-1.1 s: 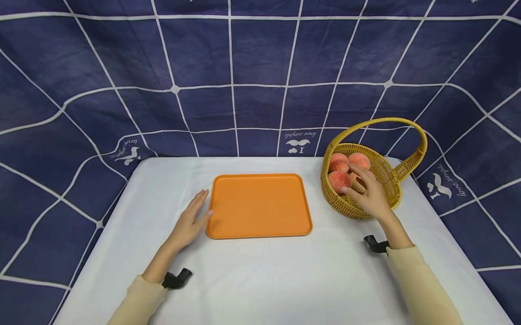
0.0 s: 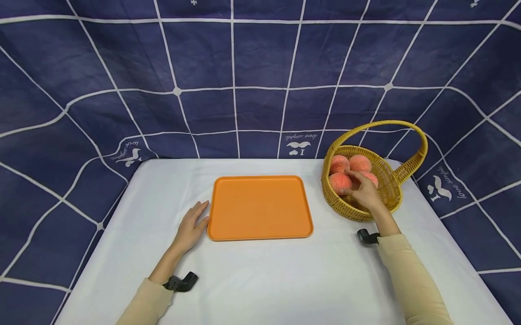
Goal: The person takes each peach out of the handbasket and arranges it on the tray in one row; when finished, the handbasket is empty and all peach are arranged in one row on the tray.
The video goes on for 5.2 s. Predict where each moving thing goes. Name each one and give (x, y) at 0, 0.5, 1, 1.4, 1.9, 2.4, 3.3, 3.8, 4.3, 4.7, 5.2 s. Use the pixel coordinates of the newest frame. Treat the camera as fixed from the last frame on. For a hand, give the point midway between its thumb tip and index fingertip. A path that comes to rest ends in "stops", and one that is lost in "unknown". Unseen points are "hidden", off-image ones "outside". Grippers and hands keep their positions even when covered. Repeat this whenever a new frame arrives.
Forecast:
pink and yellow peach: (340, 183) (340, 183) (341, 184) (341, 182) (347, 177) (332, 175) (251, 185) (232, 191) (227, 193) (224, 194) (223, 194)
right hand: (344, 181) (342, 183) (342, 182) (345, 180) (352, 175) (335, 172) (250, 181) (231, 188) (224, 190) (222, 190) (220, 191)

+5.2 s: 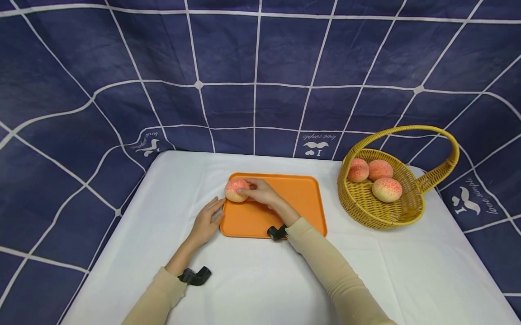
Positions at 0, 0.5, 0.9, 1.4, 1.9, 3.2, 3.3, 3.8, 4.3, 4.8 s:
right hand: (235, 187) (239, 187) (255, 188) (301, 193) (376, 173) (393, 182) (393, 183) (389, 187) (389, 185) (398, 179)

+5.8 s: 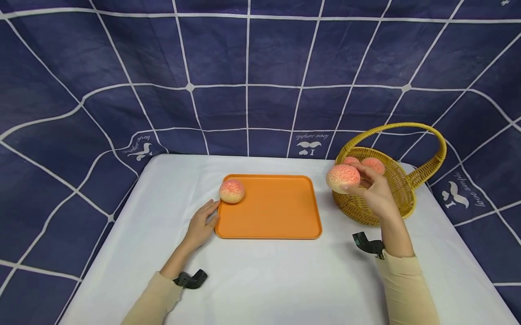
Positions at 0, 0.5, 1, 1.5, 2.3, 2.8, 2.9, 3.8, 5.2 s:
pink and yellow peach: (343, 178) (302, 178) (271, 182) (261, 187) (258, 190) stops
right hand: (347, 175) (303, 175) (269, 178) (259, 184) (255, 187) (254, 188) (254, 188) (261, 185) (374, 148)

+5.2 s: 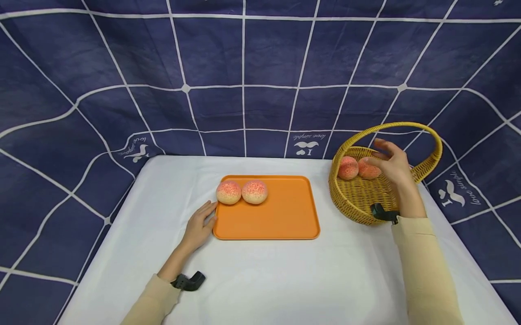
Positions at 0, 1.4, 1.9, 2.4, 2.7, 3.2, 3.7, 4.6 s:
pink peach: (348, 168) (348, 168) (347, 168) (349, 166) (354, 160) (363, 161) (361, 175) (291, 186)
right hand: (371, 148) (352, 165) (349, 166) (351, 164) (356, 158) (368, 158) (366, 172) (292, 185)

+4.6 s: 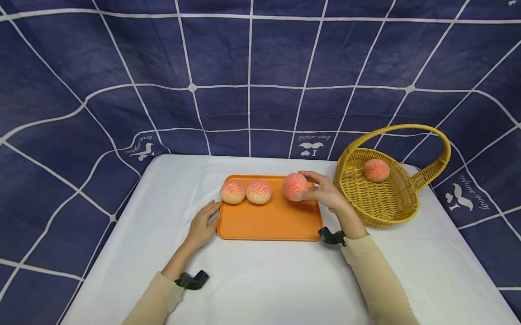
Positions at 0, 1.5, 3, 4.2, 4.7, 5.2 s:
pink peach: (296, 187) (284, 193) stops
right hand: (296, 186) (283, 191) (380, 156) (386, 158) (383, 165) (379, 169)

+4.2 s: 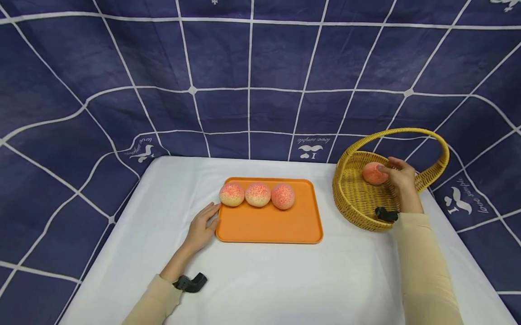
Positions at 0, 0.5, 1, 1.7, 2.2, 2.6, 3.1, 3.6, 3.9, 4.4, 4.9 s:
pink peach: (375, 173) (373, 173) (373, 173) (372, 173) (376, 160) (383, 163) (356, 180) (317, 187) (313, 192) (307, 196) (307, 196)
right hand: (385, 161) (382, 168) (378, 172) (378, 172) (381, 158) (389, 162) (363, 179) (322, 188) (316, 192) (310, 196) (309, 196)

